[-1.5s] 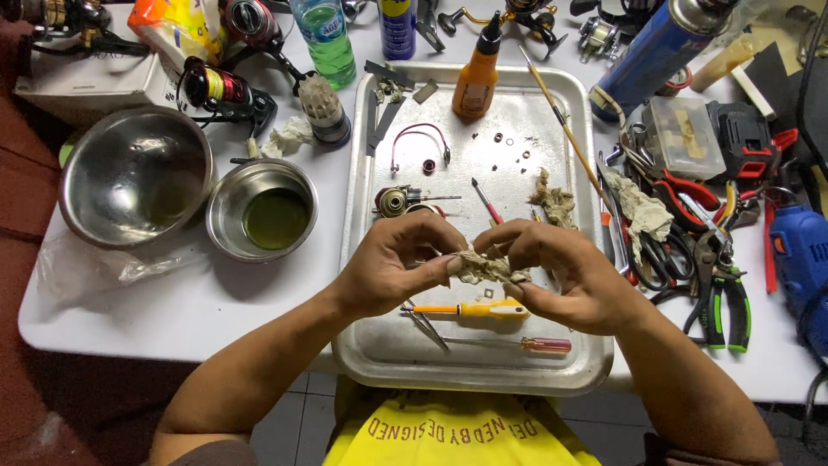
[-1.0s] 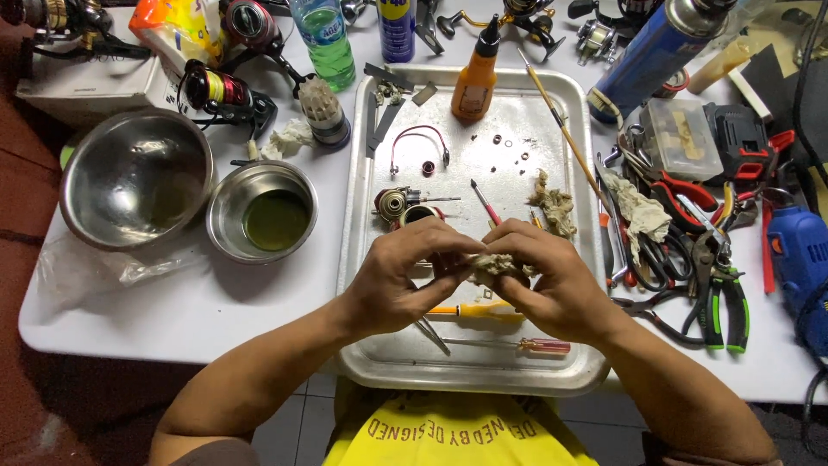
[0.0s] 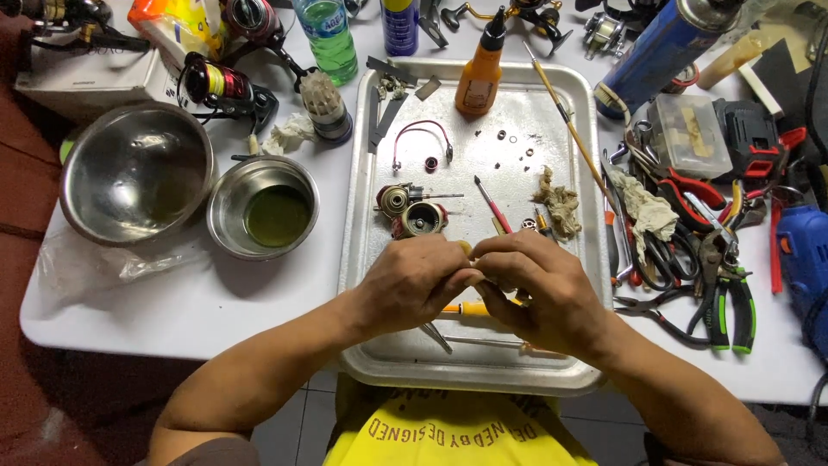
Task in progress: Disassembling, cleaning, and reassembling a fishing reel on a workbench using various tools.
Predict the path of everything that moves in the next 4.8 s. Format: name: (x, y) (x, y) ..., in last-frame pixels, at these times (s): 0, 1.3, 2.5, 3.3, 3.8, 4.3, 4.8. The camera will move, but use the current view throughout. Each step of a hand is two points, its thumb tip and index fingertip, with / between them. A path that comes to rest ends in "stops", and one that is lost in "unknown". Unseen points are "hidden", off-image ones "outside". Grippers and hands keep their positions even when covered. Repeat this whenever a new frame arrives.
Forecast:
crumpled stained paper tissue: (515, 293) (508, 284) (519, 242) (513, 243) (517, 237) stops
left hand: (477, 274)/(465, 278) (474, 275)/(470, 269) (428, 240)/(431, 166) (417, 253)/(416, 209) (426, 274)/(422, 222) (421, 268)/(427, 215) (385, 208)/(391, 184)
right hand: (476, 276)/(466, 264) (484, 273)/(473, 272) (508, 237)/(503, 218) (498, 241)/(492, 231) (503, 233)/(498, 223) (499, 231)/(494, 220) (503, 229)/(495, 217)

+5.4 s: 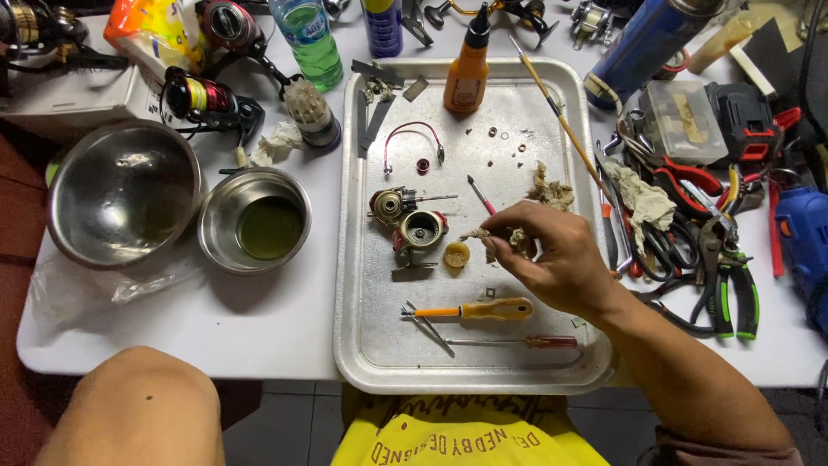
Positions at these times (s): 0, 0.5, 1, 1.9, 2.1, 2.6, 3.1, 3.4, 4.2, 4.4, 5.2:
crumpled stained paper tissue: (506, 241) (473, 229) (449, 238) (469, 251) (473, 257) (473, 268) (469, 276) (476, 266) (473, 285) (466, 295) (460, 279)
red and gold reel rotor: (420, 230) (421, 232) (420, 237) (418, 246) (415, 251) (419, 258) (420, 263) (425, 262) (422, 266) (422, 270) (417, 264)
left hand: (401, 382)/(425, 313) (423, 267)/(413, 210) (425, 256)/(415, 212) (438, 265)/(435, 216) (441, 265)/(439, 215) (449, 274)/(445, 225) (451, 277)/(447, 227) (449, 266)/(447, 222) (449, 288)/(453, 232) (450, 298)/(460, 240) (436, 303)/(453, 242)
right hand: (492, 239)/(483, 226) (465, 238)/(458, 224) (452, 240)/(441, 228) (458, 249)/(442, 237) (466, 256)/(440, 234) (466, 259)/(438, 255) (465, 270)/(435, 259) (463, 256)/(443, 238) (461, 261)/(438, 260) (449, 269)/(436, 268) (457, 274)/(442, 259)

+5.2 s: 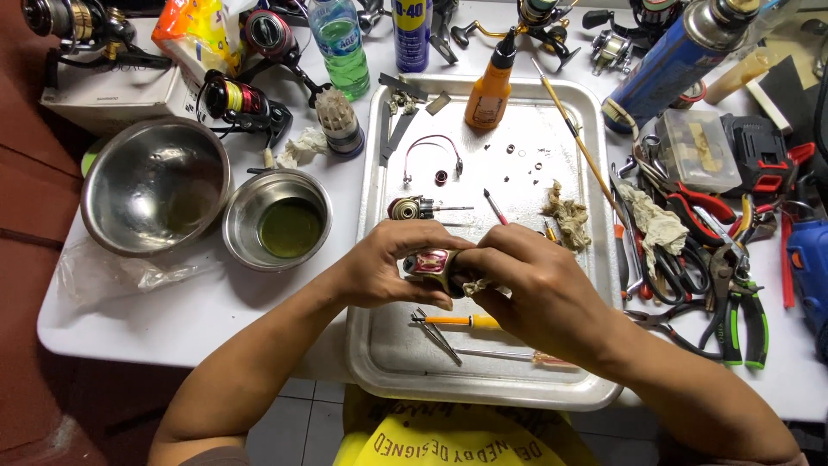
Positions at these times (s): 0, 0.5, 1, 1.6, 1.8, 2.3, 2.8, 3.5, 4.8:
crumpled stained paper tissue: (475, 285) (472, 329) (480, 285) (467, 298) (469, 288) (474, 265) (477, 271) (473, 280) (477, 255)
red and gold reel rotor: (436, 267) (443, 297) (436, 260) (440, 267) (440, 291) (441, 256) (437, 256) (434, 252) (436, 249)
left hand: (451, 306)/(470, 248) (454, 307)/(468, 304) (449, 297)/(468, 251) (443, 282)/(450, 274) (455, 291)/(458, 299) (459, 291)/(469, 238) (455, 283)/(465, 236) (450, 289)/(458, 265) (459, 284)/(465, 234)
right hand: (472, 280)/(459, 264) (458, 315)/(459, 317) (478, 279)/(457, 261) (461, 281)/(450, 281) (456, 304)/(460, 312) (469, 272)/(457, 251) (464, 270)/(452, 260) (470, 272)/(449, 259) (465, 263)/(458, 249)

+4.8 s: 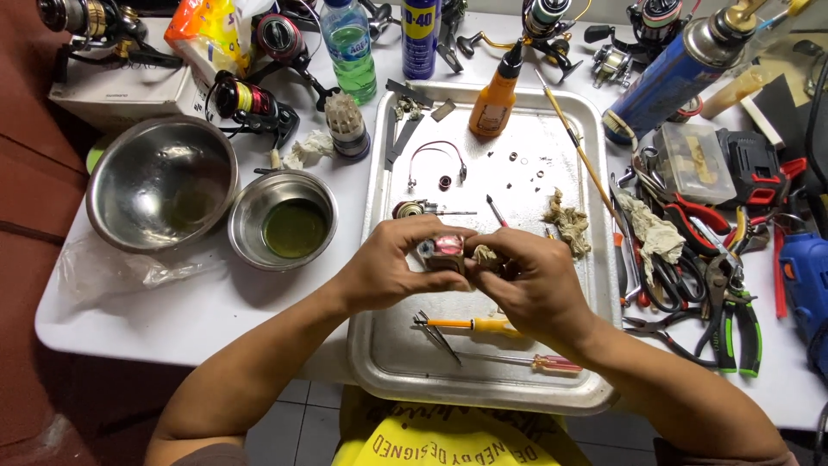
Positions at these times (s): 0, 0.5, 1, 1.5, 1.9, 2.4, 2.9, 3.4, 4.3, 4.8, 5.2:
crumpled stained paper tissue: (484, 258) (484, 270) (482, 259) (551, 256) (553, 216) (563, 185) (543, 207) (522, 176) stops
red and gold reel rotor: (444, 251) (446, 260) (440, 283) (439, 267) (446, 285) (441, 271) (440, 269) (454, 264) (466, 255) (421, 205) (408, 198)
small red-handled brush: (498, 214) (498, 214) (498, 214) (498, 214) (498, 214) (498, 214) (498, 214) (498, 214) (498, 214) (498, 214) (516, 238)
left hand: (467, 286)/(472, 237) (468, 291)/(475, 243) (455, 257)/(443, 288) (420, 271)/(469, 248) (423, 308)/(462, 263) (418, 294)/(449, 246) (417, 298)/(453, 242) (449, 292)/(457, 226) (462, 281)/(455, 229) (416, 232)/(410, 186) (385, 198)/(399, 177)
right hand: (471, 266)/(465, 252) (466, 269)/(461, 263) (465, 290)/(467, 293) (523, 262)/(522, 239) (554, 229)/(550, 215) (547, 189)/(547, 176) (524, 220)/(519, 193) (458, 304)/(458, 225) (476, 279)/(473, 233) (525, 205)/(533, 203) (510, 227)/(518, 222)

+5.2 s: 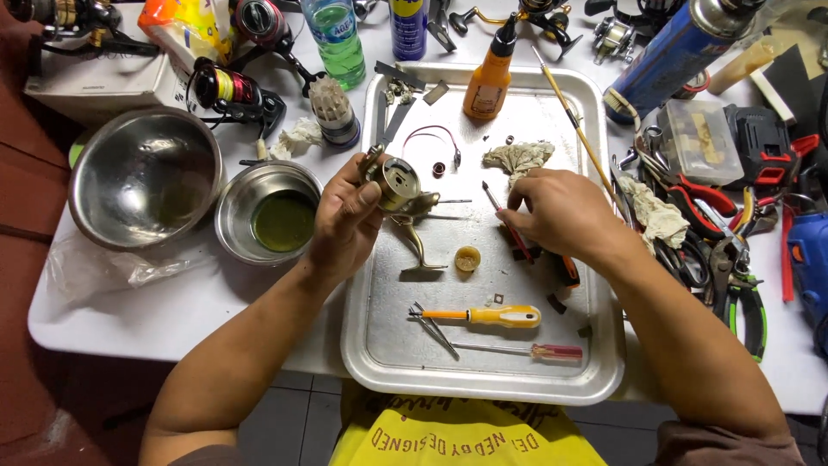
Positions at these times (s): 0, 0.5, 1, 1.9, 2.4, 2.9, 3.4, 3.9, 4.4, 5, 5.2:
red and gold reel rotor: (397, 185) (404, 190) (406, 186) (408, 190) (410, 193) (446, 240) (446, 242) (448, 242) (448, 247) stops
small red-handled brush: (510, 225) (528, 196) (510, 225) (478, 230) (485, 225) (548, 235) (535, 237) (530, 244) (533, 233) (531, 241) (534, 240)
left hand: (373, 185)/(387, 163) (373, 186)/(400, 163) (369, 169)/(412, 161) (373, 171)/(415, 161) (374, 176)/(419, 167) (421, 220)/(449, 207) (421, 222)/(449, 208) (421, 222)/(448, 206) (422, 225)/(456, 211) (427, 229)/(467, 224) (428, 229)/(466, 222)
right hand: (505, 212)/(514, 207) (522, 207)/(527, 197) (505, 234)/(488, 223) (476, 247)/(465, 246) (481, 239)/(468, 238) (512, 243)/(495, 232) (504, 237)/(486, 235) (501, 245)/(482, 239) (503, 244)/(484, 238) (508, 245)/(484, 247) (513, 247)/(488, 249)

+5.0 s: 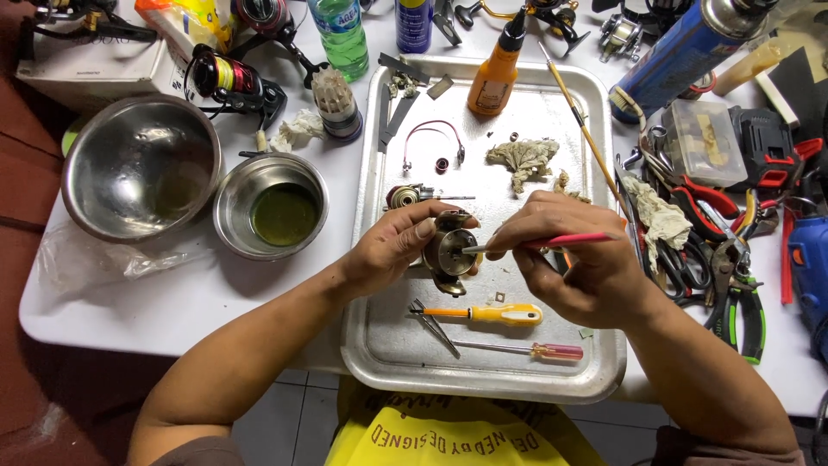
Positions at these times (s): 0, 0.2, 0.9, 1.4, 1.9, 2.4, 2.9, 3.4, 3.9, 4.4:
right hand: (516, 246)/(493, 247) (521, 248)/(496, 250) (508, 248)/(495, 245) (512, 246)/(495, 240) (506, 242)/(492, 237) (501, 245)/(496, 235) stops

